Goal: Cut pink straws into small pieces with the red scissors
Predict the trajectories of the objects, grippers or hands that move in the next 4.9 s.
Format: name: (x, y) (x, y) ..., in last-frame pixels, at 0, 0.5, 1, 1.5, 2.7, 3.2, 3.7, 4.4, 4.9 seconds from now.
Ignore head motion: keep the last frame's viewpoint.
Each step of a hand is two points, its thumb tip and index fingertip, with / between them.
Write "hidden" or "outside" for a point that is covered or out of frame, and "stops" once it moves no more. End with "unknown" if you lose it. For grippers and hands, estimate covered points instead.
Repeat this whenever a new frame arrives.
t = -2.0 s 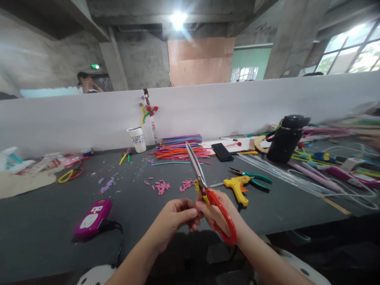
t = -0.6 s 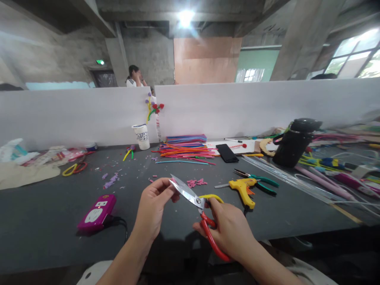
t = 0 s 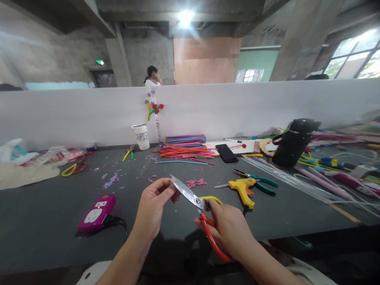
red and yellow handled scissors: (199, 203) (199, 202) (204, 201) (198, 203) (197, 205) (212, 188) (209, 185) (207, 185) (198, 203)
short pink straw piece: (172, 183) (172, 182) (173, 181) (173, 180) (171, 181) (190, 193) (201, 206) (196, 198) (175, 182)
left hand: (176, 187)/(177, 187) (176, 186)/(177, 186) (175, 184)/(175, 185) (175, 187)/(177, 189) (173, 185)/(175, 185) (192, 196)/(193, 200) (204, 208)/(204, 212) (197, 201)/(196, 203) (175, 186)/(175, 187)
right hand: (198, 218)/(207, 212) (199, 217)/(208, 214) (199, 216)/(208, 212) (199, 217)/(206, 212) (195, 217)/(205, 216) (203, 199)/(206, 203) (203, 200)/(203, 202) (201, 198)/(205, 203) (197, 220)/(205, 213)

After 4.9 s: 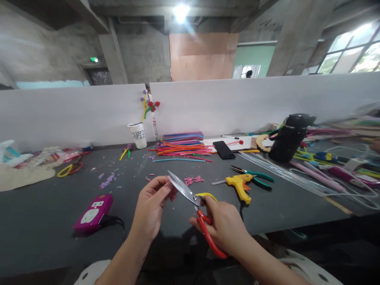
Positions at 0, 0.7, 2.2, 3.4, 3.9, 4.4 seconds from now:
red and yellow handled scissors: (195, 200) (194, 201) (207, 181) (193, 200) (193, 200) (200, 195)
short pink straw piece: (171, 180) (169, 180) (199, 203) (165, 181) (166, 181) (170, 182)
left hand: (171, 184)/(172, 185) (170, 184)/(171, 183) (199, 206)/(201, 209) (169, 187)/(170, 186) stops
right hand: (195, 217)/(203, 210) (193, 216)/(202, 211) (202, 197)/(201, 200) (192, 214)/(200, 208) (190, 215)/(201, 211) (194, 209)/(204, 212)

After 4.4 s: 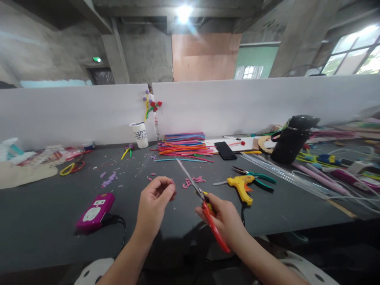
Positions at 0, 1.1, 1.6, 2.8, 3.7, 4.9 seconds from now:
red and yellow handled scissors: (201, 196) (204, 184) (195, 202) (197, 201) (199, 201) (205, 180)
short pink straw piece: (172, 182) (189, 192) (172, 180) (170, 179) (169, 179) (194, 199)
left hand: (173, 186)/(173, 186) (190, 197)/(188, 197) (177, 186)/(176, 188) (172, 183)/(171, 184) (171, 183)/(170, 183) (194, 200)/(196, 204)
right hand: (196, 209)/(205, 213) (198, 201)/(202, 201) (193, 217)/(201, 213) (194, 215)/(202, 213) (194, 213)/(202, 215) (197, 195)/(195, 197)

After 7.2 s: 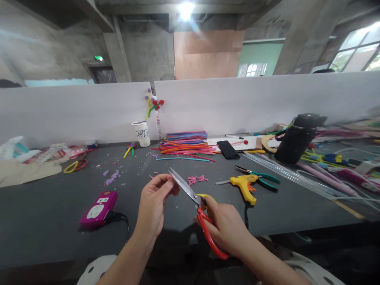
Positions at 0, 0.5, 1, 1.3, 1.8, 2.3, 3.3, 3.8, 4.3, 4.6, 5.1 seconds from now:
red and yellow handled scissors: (197, 199) (213, 176) (209, 173) (206, 177) (213, 175) (201, 178) (200, 188) (201, 200) stops
short pink straw piece: (173, 178) (189, 187) (197, 187) stops
short pink straw piece: hidden hidden hidden (165, 179) (164, 176) (193, 195) (185, 187) (177, 179) stops
left hand: (173, 181)/(174, 180) (189, 191)/(190, 195) (163, 185)/(163, 189) (167, 183)/(169, 186) (168, 177)/(168, 176) (196, 196)/(193, 194) (187, 190)/(186, 189) (179, 183)/(180, 184) (177, 183)/(179, 183) (177, 183)/(179, 182) (175, 182)/(178, 180)
right hand: (196, 216)/(203, 214) (210, 183)/(210, 187) (210, 181)/(216, 185) (205, 185)/(214, 186) (210, 180)/(210, 185) (193, 191)/(198, 198) (199, 205)/(204, 202) (197, 224)/(206, 208) (200, 218)/(208, 212) (200, 215)/(209, 213) (198, 216)/(209, 214)

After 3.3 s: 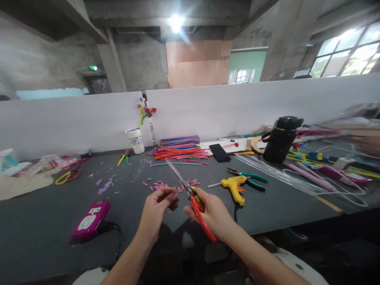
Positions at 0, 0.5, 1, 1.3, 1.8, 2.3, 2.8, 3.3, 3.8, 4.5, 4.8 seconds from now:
red and yellow handled scissors: (190, 192) (191, 204) (192, 205) (191, 205) (190, 205) (190, 205) (197, 195) (198, 184) (195, 184) (191, 204) (191, 205)
short pink straw piece: (175, 192) (165, 184) (164, 184) (164, 183) (164, 183) (163, 183) (171, 186) (192, 206) (182, 198) (164, 183) (164, 183)
left hand: (177, 195)/(176, 194) (168, 188)/(169, 190) (166, 189)/(167, 188) (165, 188)/(167, 187) (164, 188)/(166, 185) (163, 187)/(165, 185) (171, 189)/(173, 192) (192, 203)/(195, 207) (185, 199)/(184, 200) (166, 187)/(168, 189) (166, 187)/(167, 189)
right hand: (189, 208)/(193, 205) (188, 228)/(196, 211) (191, 222)/(199, 215) (191, 219)/(199, 216) (189, 219)/(199, 217) (187, 219)/(199, 218) (191, 207)/(201, 213) (192, 199)/(194, 202) (191, 201)/(195, 204) (191, 218)/(198, 214) (192, 218)/(198, 215)

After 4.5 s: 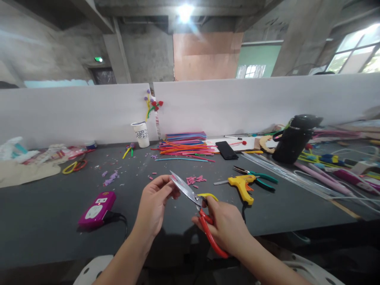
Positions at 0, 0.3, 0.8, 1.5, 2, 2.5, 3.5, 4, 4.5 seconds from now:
red and yellow handled scissors: (198, 200) (198, 201) (198, 201) (197, 201) (207, 184) (207, 181) (197, 201) stops
short pink straw piece: (173, 177) (173, 177) (173, 178) (172, 178) (186, 187) (202, 203) (173, 177) stops
left hand: (175, 181)/(177, 184) (175, 182)/(176, 183) (175, 182)/(176, 184) (173, 182)/(175, 183) (189, 191)/(189, 195) (202, 204)/(204, 207) (175, 182)/(174, 185) (174, 182)/(174, 182) (173, 181)/(173, 182)
right hand: (199, 214)/(205, 210) (199, 214)/(205, 211) (197, 213)/(206, 211) (195, 214)/(206, 213) (201, 199)/(204, 204) (200, 198)/(205, 200) (195, 215)/(204, 212) stops

